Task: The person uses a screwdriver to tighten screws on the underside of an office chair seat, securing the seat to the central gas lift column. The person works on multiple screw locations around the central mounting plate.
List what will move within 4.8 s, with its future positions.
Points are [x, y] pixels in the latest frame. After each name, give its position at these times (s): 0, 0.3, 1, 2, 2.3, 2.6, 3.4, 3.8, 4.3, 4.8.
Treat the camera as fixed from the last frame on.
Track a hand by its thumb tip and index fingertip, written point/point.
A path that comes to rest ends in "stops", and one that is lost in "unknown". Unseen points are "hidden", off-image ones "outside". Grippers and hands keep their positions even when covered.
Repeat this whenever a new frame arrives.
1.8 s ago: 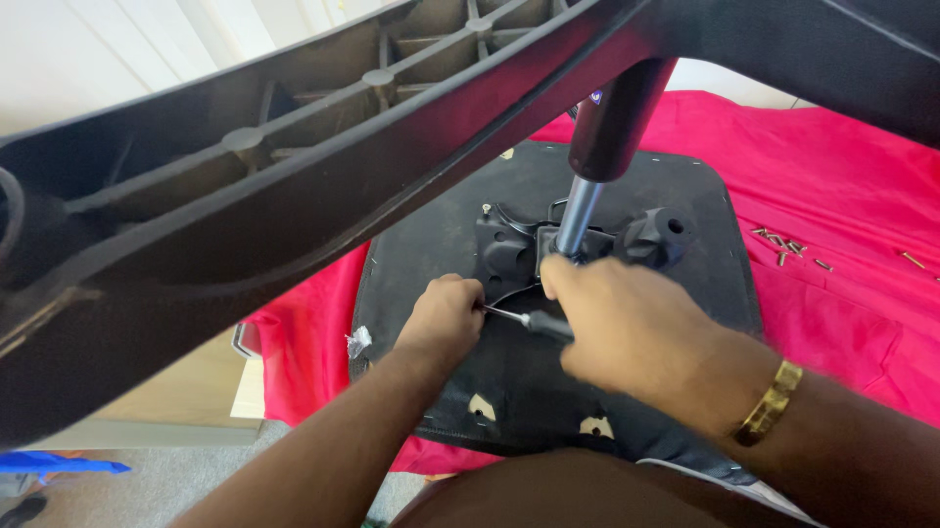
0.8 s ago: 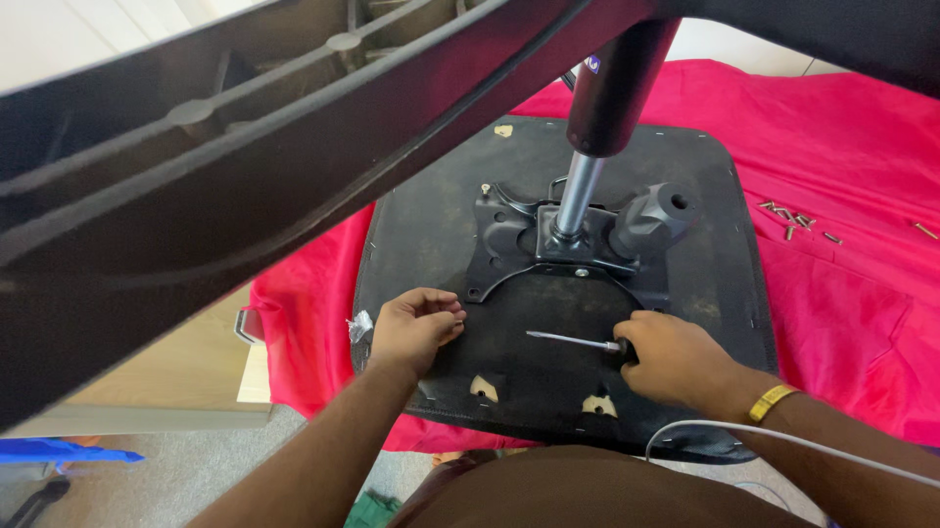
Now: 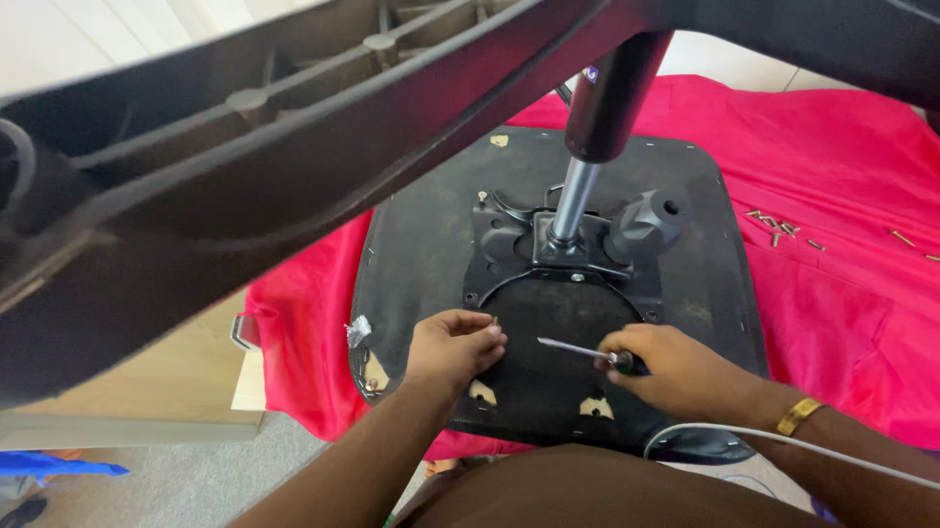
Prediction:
black-handled screwdriver: [611, 358] [581, 351] [615, 367] [721, 353] [707, 390] [744, 375] [760, 421] [786, 415] [745, 433] [541, 435]
black office chair seat with column and base: [558, 282] [558, 282] [558, 282] [558, 282] [558, 282] [558, 282] [546, 286] [531, 298] [530, 297] [485, 280]
small metal screw: [495, 320] [522, 342] [592, 400] [760, 233] hidden hidden hidden hidden hidden hidden
left hand: [493, 328]/[492, 322] [545, 334]/[548, 338] [585, 394]/[577, 358] [514, 425]/[527, 359] [491, 404]/[469, 324] [465, 357]/[405, 292] [403, 318]/[387, 354] [408, 335]/[408, 364] [412, 325]/[407, 352] [401, 312]/[403, 348]
right hand: [610, 382]/[597, 363] [564, 385]/[546, 361] [603, 398]/[596, 385] [698, 362]/[713, 332] [687, 389]/[700, 350] [721, 382]/[758, 350] [708, 386]/[731, 410] [733, 377]/[760, 384] [704, 392]/[733, 395] [506, 402]/[521, 435]

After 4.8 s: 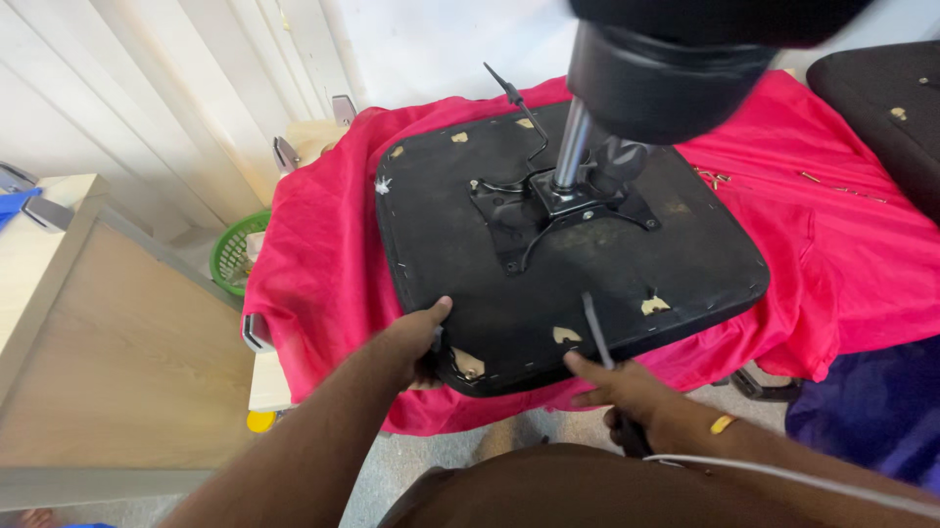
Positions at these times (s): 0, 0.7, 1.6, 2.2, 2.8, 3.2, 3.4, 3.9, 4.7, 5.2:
black-handled screwdriver: [613, 381] [589, 372] [626, 410] [689, 376] [689, 376] [703, 368] [703, 360] [702, 380] [611, 260] [568, 206]
black office chair seat with column and base: [558, 238] [521, 237] [562, 242] [578, 227] [573, 227] [582, 224] [586, 219] [574, 229] stops
left hand: [447, 300]/[448, 339] [398, 249]/[384, 280] [421, 179]/[411, 169] [420, 212]/[397, 194] [412, 217]/[399, 185] [417, 224]/[400, 189] [417, 217]/[399, 190] [493, 243]/[475, 195] [516, 267]/[501, 212] [501, 267]/[504, 219]
right hand: [577, 357]/[588, 389] [558, 331]/[562, 370] [592, 365]/[607, 386] [648, 335]/[656, 351] [655, 333]/[676, 340] [668, 328]/[683, 354] [667, 321]/[684, 342] [661, 352]/[677, 382] [635, 285]/[632, 243] [588, 224]/[586, 200]

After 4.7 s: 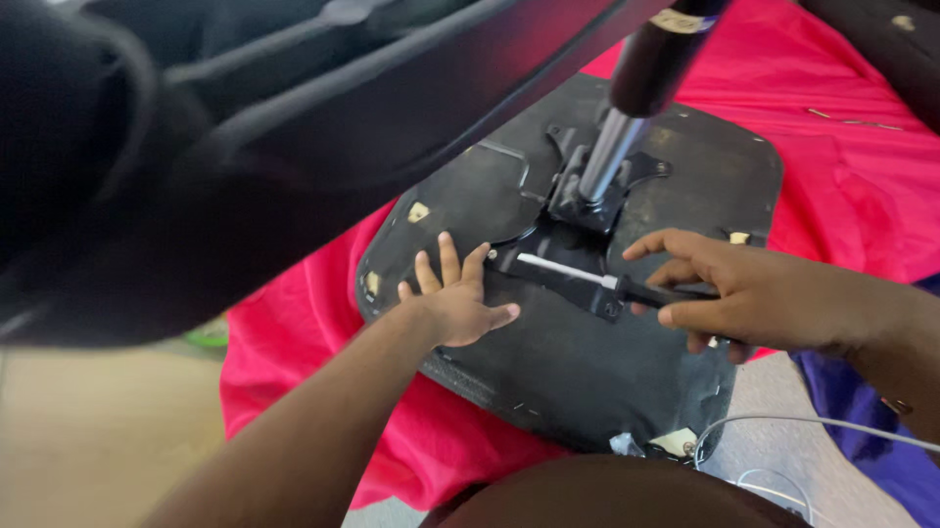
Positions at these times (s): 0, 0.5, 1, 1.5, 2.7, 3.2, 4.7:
black-handled screwdriver: [629, 289] [572, 242] [576, 218] [568, 219] [556, 211] [533, 200] [540, 198]
left hand: [517, 312]/[482, 245] [498, 311]/[486, 251] stops
right hand: [668, 319]/[646, 262] [603, 263]/[590, 231] [591, 233]/[586, 198] [573, 236]/[573, 208] [558, 219]/[559, 187] [525, 208]/[538, 160] [549, 197]/[545, 169]

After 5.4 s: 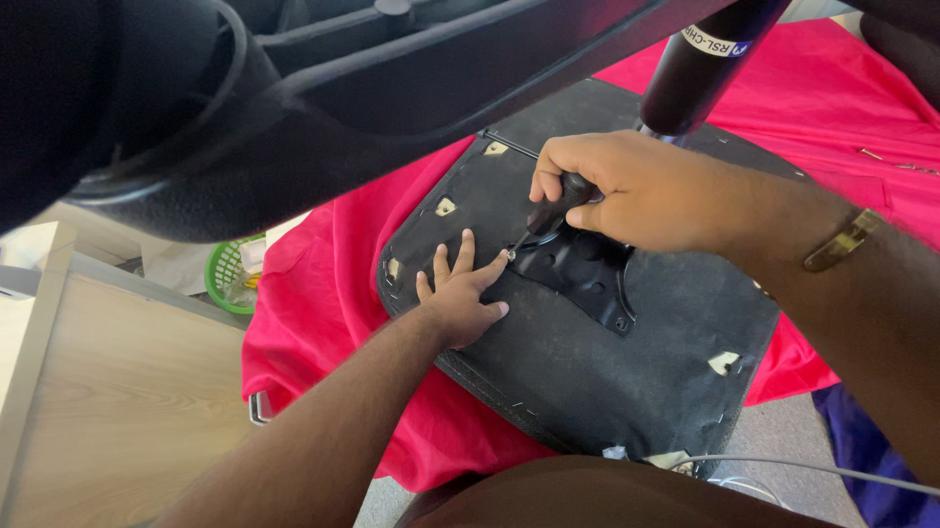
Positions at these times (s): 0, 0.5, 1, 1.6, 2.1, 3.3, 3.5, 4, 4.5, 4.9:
black-handled screwdriver: [549, 211] [531, 191] [525, 184] stops
left hand: [504, 313]/[510, 256] [502, 313]/[509, 256] [506, 285]/[490, 230] [522, 230]/[512, 216] [538, 213]/[535, 191] [537, 225]/[534, 172] [538, 213]/[534, 169] [544, 220]/[525, 174] stops
right hand: [571, 220]/[551, 195] [516, 176]/[535, 133] [520, 184]/[531, 141] [514, 187]/[526, 142] [513, 186]/[514, 144] [531, 187]/[518, 154] [521, 188]/[514, 155] [517, 193]/[504, 170] [524, 186]/[505, 153] [520, 189]/[506, 153]

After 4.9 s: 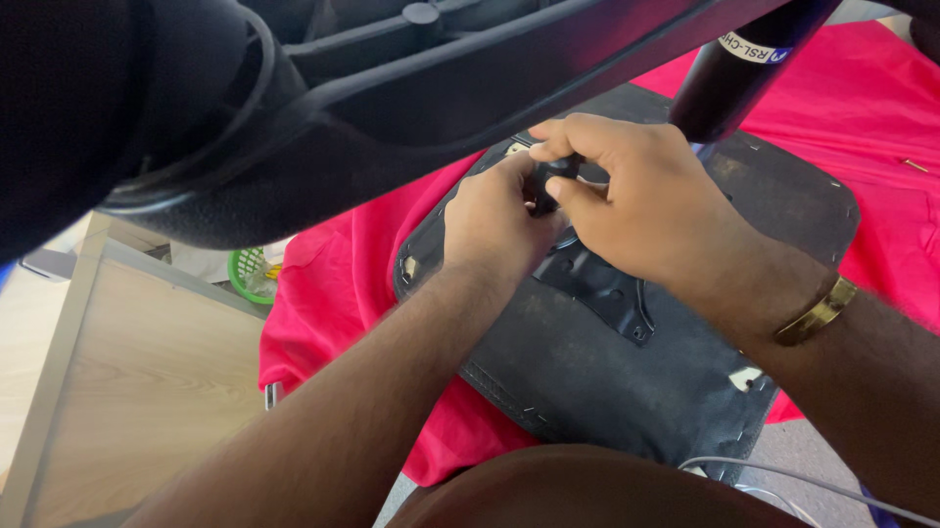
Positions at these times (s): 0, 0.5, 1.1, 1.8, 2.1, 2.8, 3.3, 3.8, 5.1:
left hand: [570, 214]/[551, 170] [574, 217]/[548, 186] [562, 221]/[547, 180] [564, 226]/[548, 192] [552, 220]/[540, 195] [565, 224]/[537, 206] [551, 218]/[550, 186] [555, 224]/[545, 198] [556, 221]/[543, 201]

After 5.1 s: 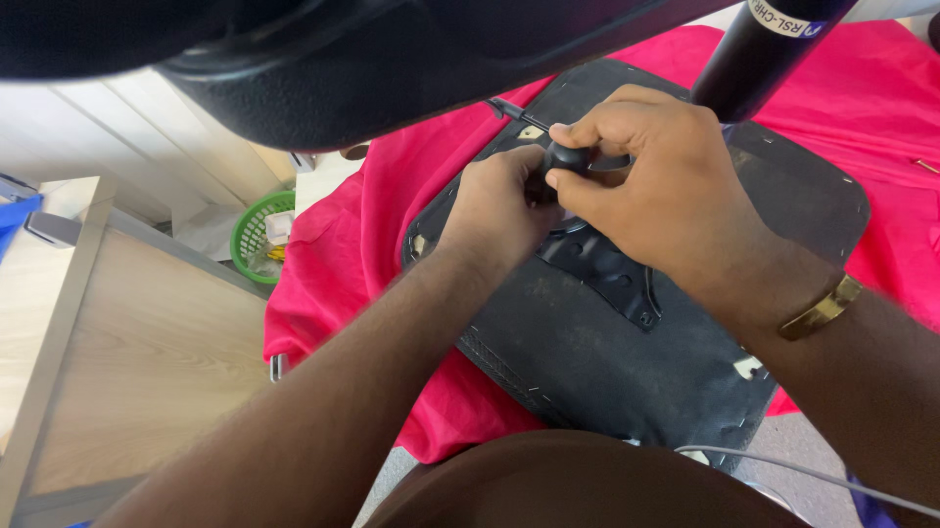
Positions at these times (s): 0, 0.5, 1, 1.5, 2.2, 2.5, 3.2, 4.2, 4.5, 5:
left hand: [570, 209]/[558, 188] [561, 205]/[553, 193] [572, 201]/[554, 184] [576, 212]/[547, 192] [570, 202]/[555, 176] [568, 203]/[553, 176] [559, 197]/[553, 166] [556, 197]/[559, 174] [547, 202]/[547, 183] [569, 208]/[539, 193]
right hand: [557, 175]/[563, 139] [562, 176]/[561, 143] [558, 166]/[560, 131] [547, 166]/[545, 131] [537, 174]/[558, 149] [538, 174]/[561, 150] [535, 168]/[553, 141] [552, 170]/[563, 136] [552, 172]/[562, 138] [559, 167]/[577, 144]

